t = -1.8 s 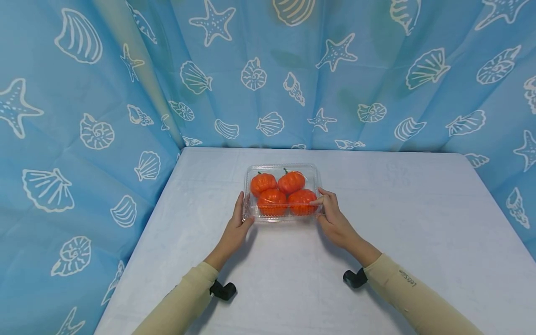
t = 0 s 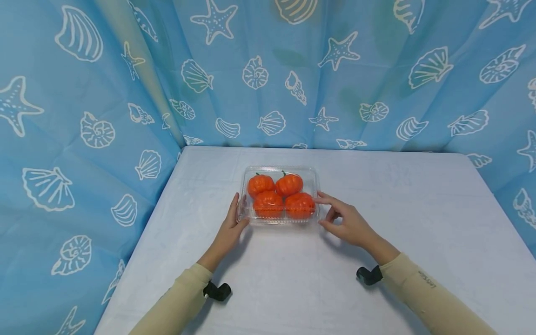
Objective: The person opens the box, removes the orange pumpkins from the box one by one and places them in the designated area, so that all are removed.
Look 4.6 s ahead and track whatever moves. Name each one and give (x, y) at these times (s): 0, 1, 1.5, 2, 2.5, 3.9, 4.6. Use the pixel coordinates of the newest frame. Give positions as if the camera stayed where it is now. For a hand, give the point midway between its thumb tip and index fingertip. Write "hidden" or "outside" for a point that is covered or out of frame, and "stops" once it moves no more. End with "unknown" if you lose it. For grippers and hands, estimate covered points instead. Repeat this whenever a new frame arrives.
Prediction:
left hand: (249, 204) (248, 206) (248, 207) (248, 208) (251, 208) (251, 212) (251, 215)
right hand: (318, 210) (323, 193) (325, 182) (326, 173) (324, 160) (321, 150) (319, 160)

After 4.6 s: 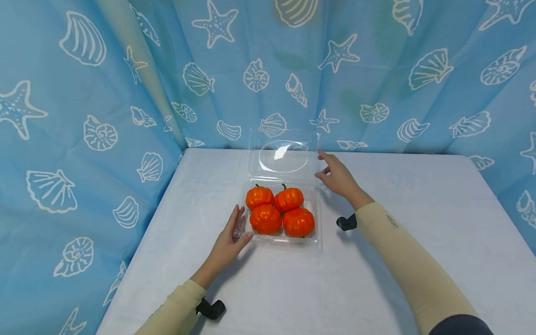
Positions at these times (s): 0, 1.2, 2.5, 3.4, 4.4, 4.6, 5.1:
right hand: (320, 162) (319, 172) (300, 187) (290, 194) (291, 195) (291, 195) (296, 193)

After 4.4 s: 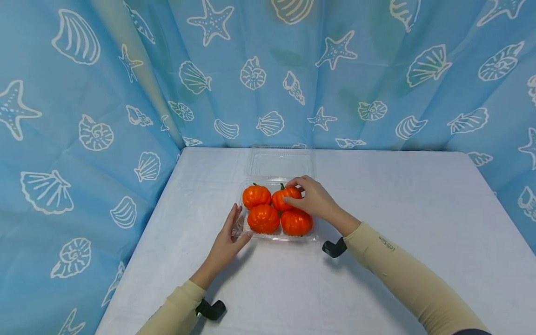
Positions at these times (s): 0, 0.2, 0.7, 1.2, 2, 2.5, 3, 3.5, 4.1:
small orange pumpkin: (286, 198) (287, 198) (290, 195) (301, 190) (326, 185) (335, 186) (339, 193) stops
right hand: (289, 194) (289, 194) (294, 191) (306, 189) (331, 185) (340, 187) (345, 193) stops

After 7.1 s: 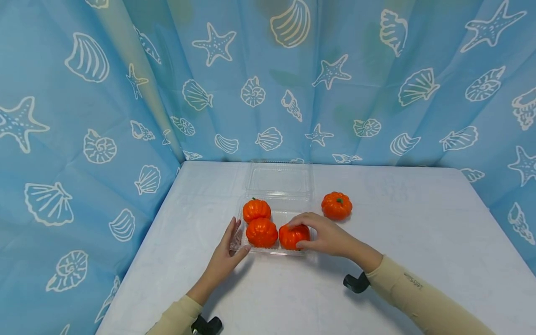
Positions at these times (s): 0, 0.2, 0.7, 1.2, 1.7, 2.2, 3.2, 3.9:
small orange pumpkin: (294, 235) (294, 236) (293, 230) (292, 229) (292, 228) (292, 227) (294, 220) (304, 213)
right hand: (294, 234) (294, 232) (293, 225) (293, 229) (292, 228) (294, 228) (299, 218) (311, 210)

